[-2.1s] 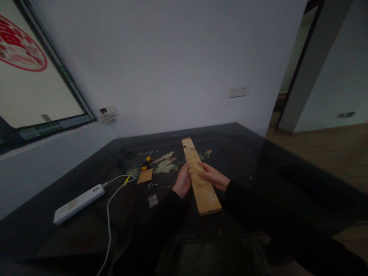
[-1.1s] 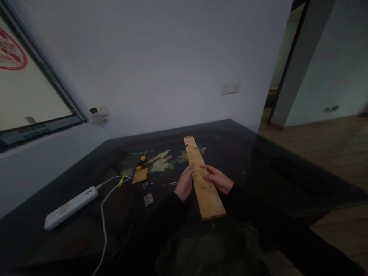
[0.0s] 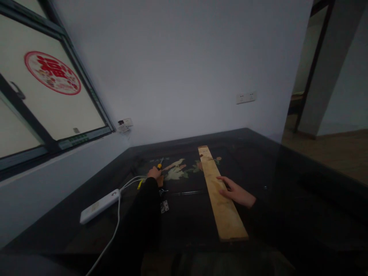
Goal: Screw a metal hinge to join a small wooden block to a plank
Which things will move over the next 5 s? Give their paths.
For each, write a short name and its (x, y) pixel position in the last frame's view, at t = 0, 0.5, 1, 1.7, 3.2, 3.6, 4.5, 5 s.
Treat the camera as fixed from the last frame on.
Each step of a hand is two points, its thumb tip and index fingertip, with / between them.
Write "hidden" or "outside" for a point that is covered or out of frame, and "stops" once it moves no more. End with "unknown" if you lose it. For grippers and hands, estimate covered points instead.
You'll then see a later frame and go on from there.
yellow and black screwdriver: (159, 166) (162, 162) (210, 166) (226, 165) (225, 172) stops
small square wooden block: (160, 182) (160, 182) (160, 182) (160, 182) (157, 183) (157, 182) (191, 181) (192, 179)
left hand: (161, 171)/(157, 170) (165, 167)/(163, 165) (212, 180)/(205, 167) (208, 183)/(205, 173) (159, 179)/(159, 174) (162, 185)/(160, 177) (198, 186)/(192, 173) (197, 183)/(193, 170)
right hand: (219, 191)/(216, 179) (219, 187)/(216, 175) (207, 169)/(204, 175) (223, 167)/(224, 162) (224, 176)/(224, 167) (218, 172)/(216, 166) (208, 188)/(209, 176) (210, 191)/(211, 177)

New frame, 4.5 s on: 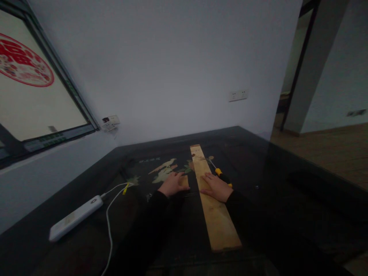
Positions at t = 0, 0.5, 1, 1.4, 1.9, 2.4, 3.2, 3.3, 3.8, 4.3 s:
bunch of small screws: (149, 197) (149, 197) (149, 196) (152, 195) (172, 200) (192, 207) stops
metal hinge: (152, 214) (152, 214) (152, 214) (152, 214) (152, 214) (152, 214) (151, 212) (151, 211) (156, 208) (174, 185)
left hand: (189, 189)/(184, 173) (188, 185)/(184, 171) (149, 196)/(149, 191) (152, 197)/(154, 194) (170, 201)/(173, 199) (190, 208)/(193, 207) (154, 215)/(151, 207) (155, 214)/(152, 208) (161, 214)/(159, 204) (179, 188)/(177, 181)

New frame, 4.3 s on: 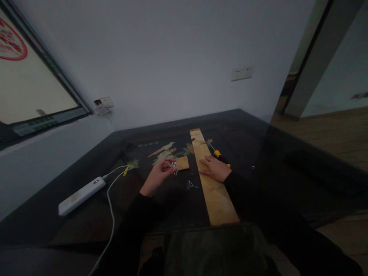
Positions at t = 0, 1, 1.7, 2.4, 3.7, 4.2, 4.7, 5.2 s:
metal hinge: (173, 166) (194, 155) (196, 154) stops
left hand: (177, 168)/(175, 162) (194, 155)/(192, 151) (197, 155)/(198, 153) (198, 157)/(196, 153) (199, 157)/(200, 151) (196, 154)/(195, 154) stops
right hand: (199, 172)/(200, 161) (193, 155)/(198, 157) (195, 158)/(198, 156) (196, 161)/(197, 156) (198, 155)/(202, 154) (197, 154)/(201, 153) (199, 152)/(202, 153) (196, 155)/(200, 154)

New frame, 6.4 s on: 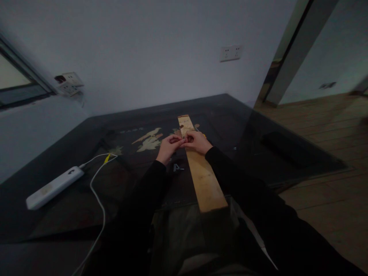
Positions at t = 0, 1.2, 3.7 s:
right hand: (180, 145)/(188, 143) (183, 137)/(186, 139) (188, 139)/(190, 135)

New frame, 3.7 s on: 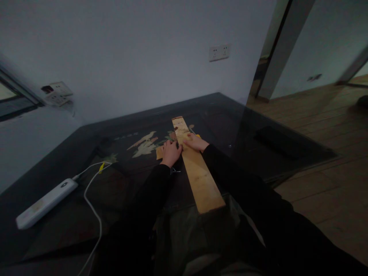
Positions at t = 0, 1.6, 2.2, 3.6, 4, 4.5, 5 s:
right hand: (182, 141)/(184, 136) (179, 150)/(179, 140) (179, 151)/(177, 145) (180, 153)/(179, 146) (180, 153)/(179, 147) (177, 164)/(177, 164) (176, 171)/(174, 171)

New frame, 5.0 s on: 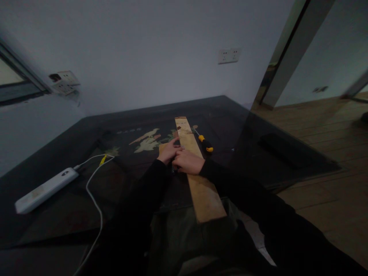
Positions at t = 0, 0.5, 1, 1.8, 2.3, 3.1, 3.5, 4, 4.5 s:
single small screw: hidden hidden (179, 149) (183, 140) (182, 142) stops
left hand: (185, 149)/(181, 138) (184, 150)/(181, 138) (184, 150)/(182, 139) (185, 149)/(182, 139) (184, 149)/(181, 140) (184, 148)/(182, 145) stops
right hand: (178, 169)/(177, 170) (177, 167)/(175, 169) (181, 154)/(177, 155) (185, 141)/(182, 140) (185, 142)/(180, 142) (181, 142)/(181, 143) (179, 142)/(181, 143) (180, 142)/(181, 143) (182, 140)/(182, 141)

